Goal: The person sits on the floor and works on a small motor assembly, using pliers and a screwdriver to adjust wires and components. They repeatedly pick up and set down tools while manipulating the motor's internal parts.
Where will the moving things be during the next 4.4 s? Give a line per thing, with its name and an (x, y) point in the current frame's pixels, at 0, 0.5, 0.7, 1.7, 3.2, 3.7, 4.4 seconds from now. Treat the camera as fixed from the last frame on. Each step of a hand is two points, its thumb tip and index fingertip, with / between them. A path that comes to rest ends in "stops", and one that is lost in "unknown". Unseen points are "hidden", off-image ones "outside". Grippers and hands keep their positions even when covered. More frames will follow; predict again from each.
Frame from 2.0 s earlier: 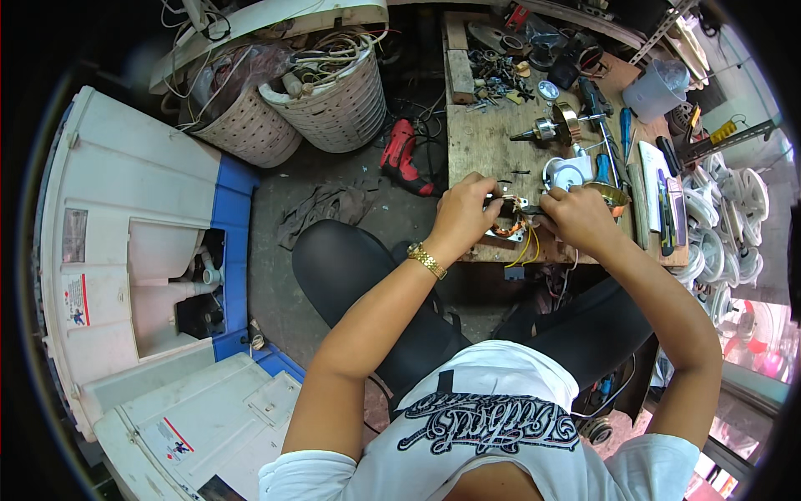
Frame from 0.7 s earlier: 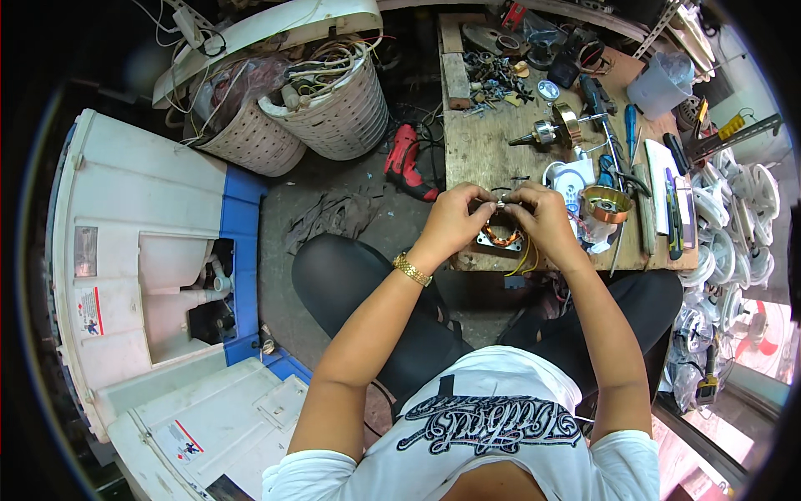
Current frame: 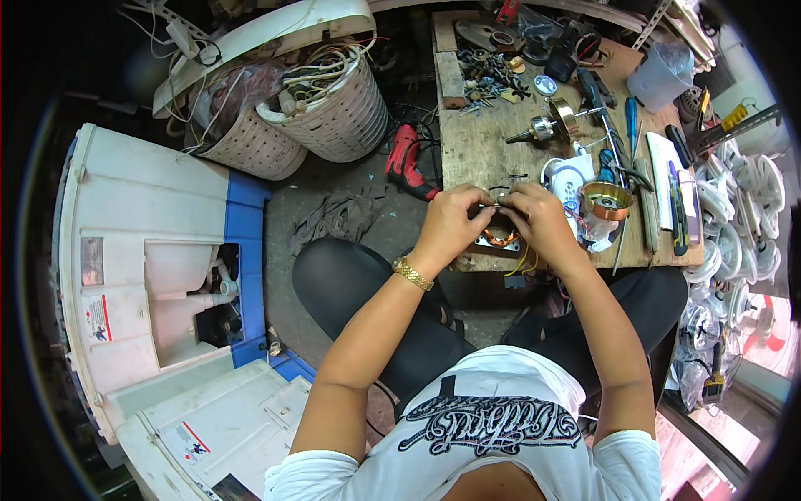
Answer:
copper-wound motor stator: (501, 230) (498, 228) (498, 228) (503, 229) (507, 242) stops
clear plastic bag with red label: (526, 19) (526, 19) (526, 19) (526, 19) (527, 20) (493, 13) (475, 118)
left hand: (490, 210)/(487, 203) (488, 212)/(484, 202) (487, 212)/(484, 201) (490, 210)/(486, 202) (497, 235)/(492, 227) (503, 255)/(506, 239) (509, 257)/(508, 244)
right hand: (506, 211)/(506, 201) (503, 208)/(503, 202) (502, 212)/(502, 205) (510, 207)/(511, 195) (539, 22)/(537, 11) (523, 3)/outside (494, 139)/(488, 130)

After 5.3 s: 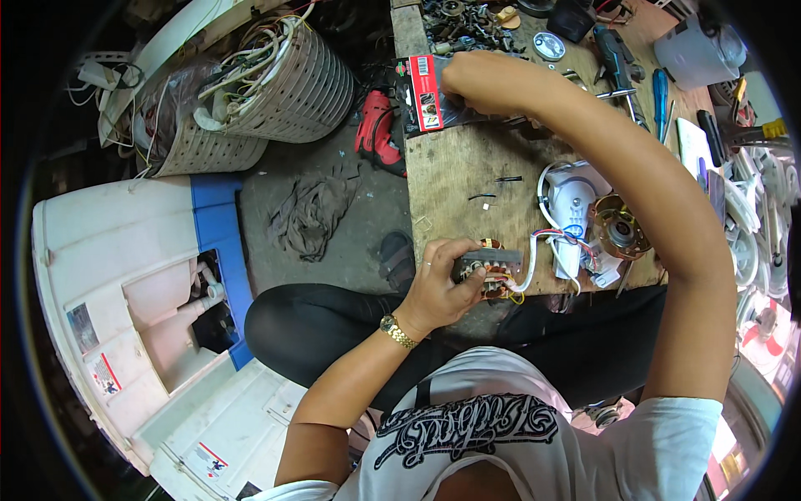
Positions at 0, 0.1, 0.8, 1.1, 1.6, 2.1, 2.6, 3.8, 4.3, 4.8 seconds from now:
copper-wound motor stator: (489, 268) (490, 270) (487, 276) (487, 276) (490, 270) (494, 251) (495, 243) (481, 267) (494, 244) (496, 244)
left hand: (481, 283)/(489, 273) (480, 286)/(490, 276) (475, 286)/(482, 290) (472, 290)/(479, 288) (475, 282)/(482, 271) (478, 234)/(478, 221) (483, 224)/(480, 210) (468, 277)/(471, 268) (481, 224)/(476, 212) (487, 219)/(481, 209)
right hand: (471, 100)/(464, 97) (470, 100)/(462, 100) (465, 102)/(455, 96) (463, 107)/(454, 97) (445, 77)/(435, 65) (472, 42)/(457, 23) (542, 181)/(535, 166) (521, 247)/(525, 235) (519, 206)/(509, 192) (515, 196)/(481, 160)

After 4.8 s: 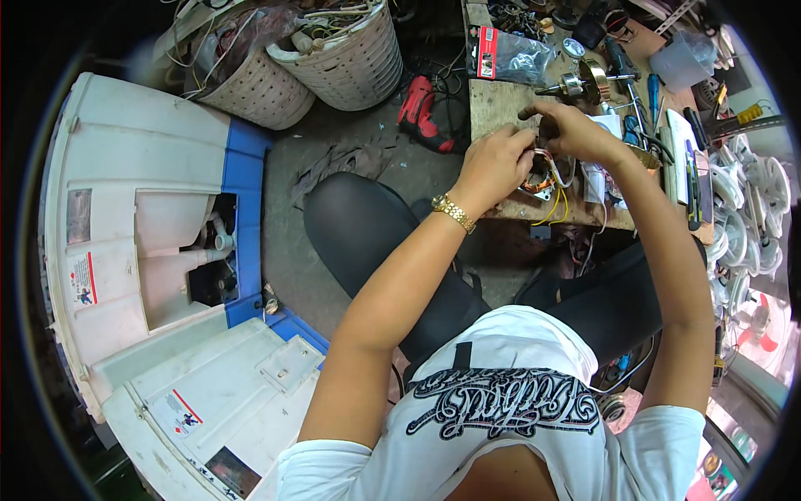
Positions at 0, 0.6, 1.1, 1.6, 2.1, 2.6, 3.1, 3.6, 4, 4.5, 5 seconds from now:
left hand: (532, 153)/(527, 146) (530, 156)/(530, 148) (528, 155)/(527, 147) (527, 153)/(524, 144) (541, 151)/(535, 141) (551, 146)/(548, 143) stops
right hand: (550, 146)/(524, 116) (561, 143)/(560, 127) (563, 141)/(559, 131) (550, 150)/(550, 138) (554, 153)/(555, 138) (543, 172)/(541, 172) (540, 173)/(541, 164) (545, 161)/(544, 165) stops

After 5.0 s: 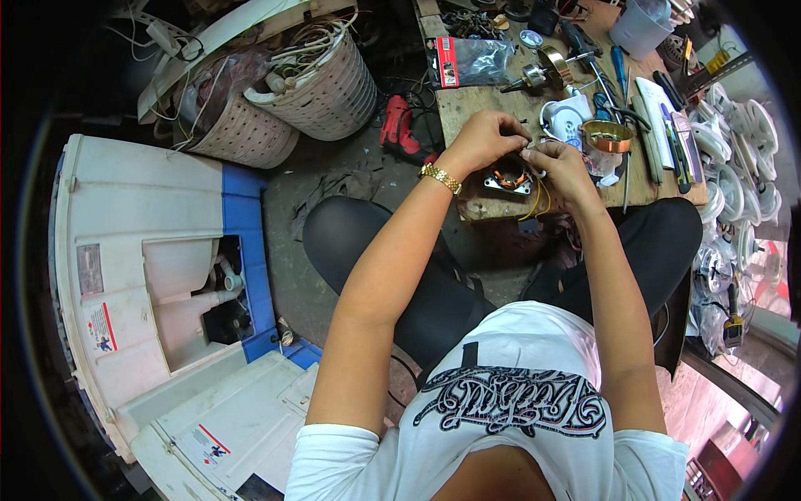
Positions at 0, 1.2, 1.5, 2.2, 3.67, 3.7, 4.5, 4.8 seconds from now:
left hand: (524, 142)/(523, 138) (525, 137)/(524, 140) (525, 137)/(521, 139) (526, 144)/(518, 144) (512, 156)/(509, 145) stops
right hand: (522, 152)/(522, 161) (532, 132)/(540, 130) (533, 131)/(543, 134) (529, 139)/(535, 134) (525, 139)/(532, 143) (525, 139)/(531, 144) (522, 143)/(520, 141) (520, 146)/(522, 142)

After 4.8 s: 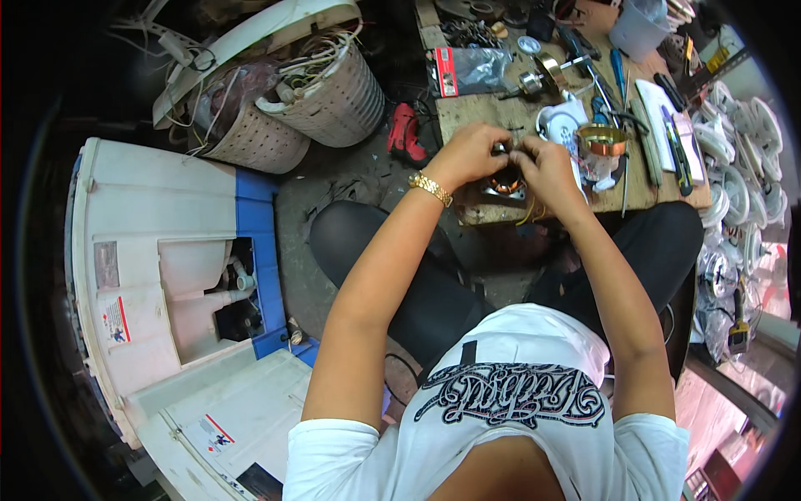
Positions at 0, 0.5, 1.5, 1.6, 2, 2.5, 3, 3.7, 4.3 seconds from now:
dark-handled cutting pliers: (630, 120) (616, 108) (613, 142) (576, 167) (544, 168) (536, 167) stops
right hand: (516, 153)/(518, 149) (607, 119)/(613, 106) (615, 152)/(606, 134) (579, 181)/(579, 152) (551, 181)/(557, 165) (539, 176)/(552, 167) (537, 175)/(550, 167) (542, 177)/(546, 159) (534, 169)/(547, 165)

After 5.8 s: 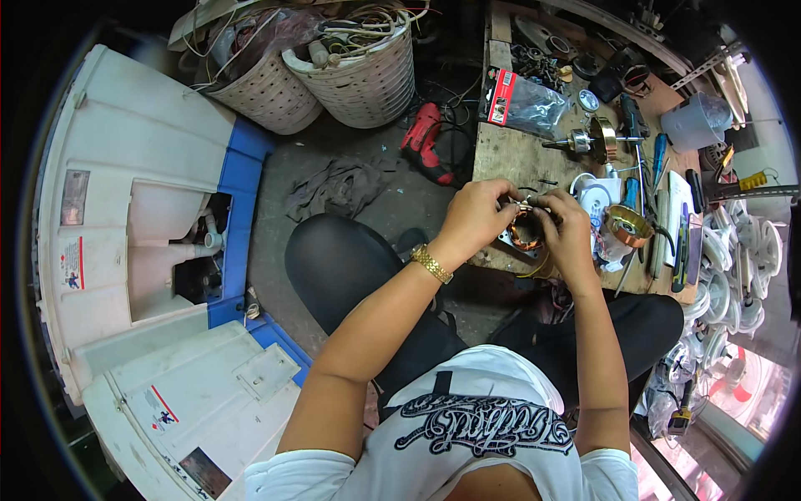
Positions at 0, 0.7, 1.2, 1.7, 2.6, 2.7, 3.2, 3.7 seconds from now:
left hand: (516, 206)/(516, 197) (516, 213)/(508, 208) (517, 215)/(510, 211) (516, 214)/(507, 206) (516, 211)/(507, 205) (518, 213)/(508, 207) (517, 220)/(512, 206) (516, 223)/(509, 215)
right hand: (536, 212)/(536, 202) (534, 210)/(538, 203) (530, 213)/(535, 205) (527, 211)/(529, 200) (558, 113)/(547, 109) (549, 112)/(535, 109) (536, 121)/(525, 114) (529, 129)/(529, 115)

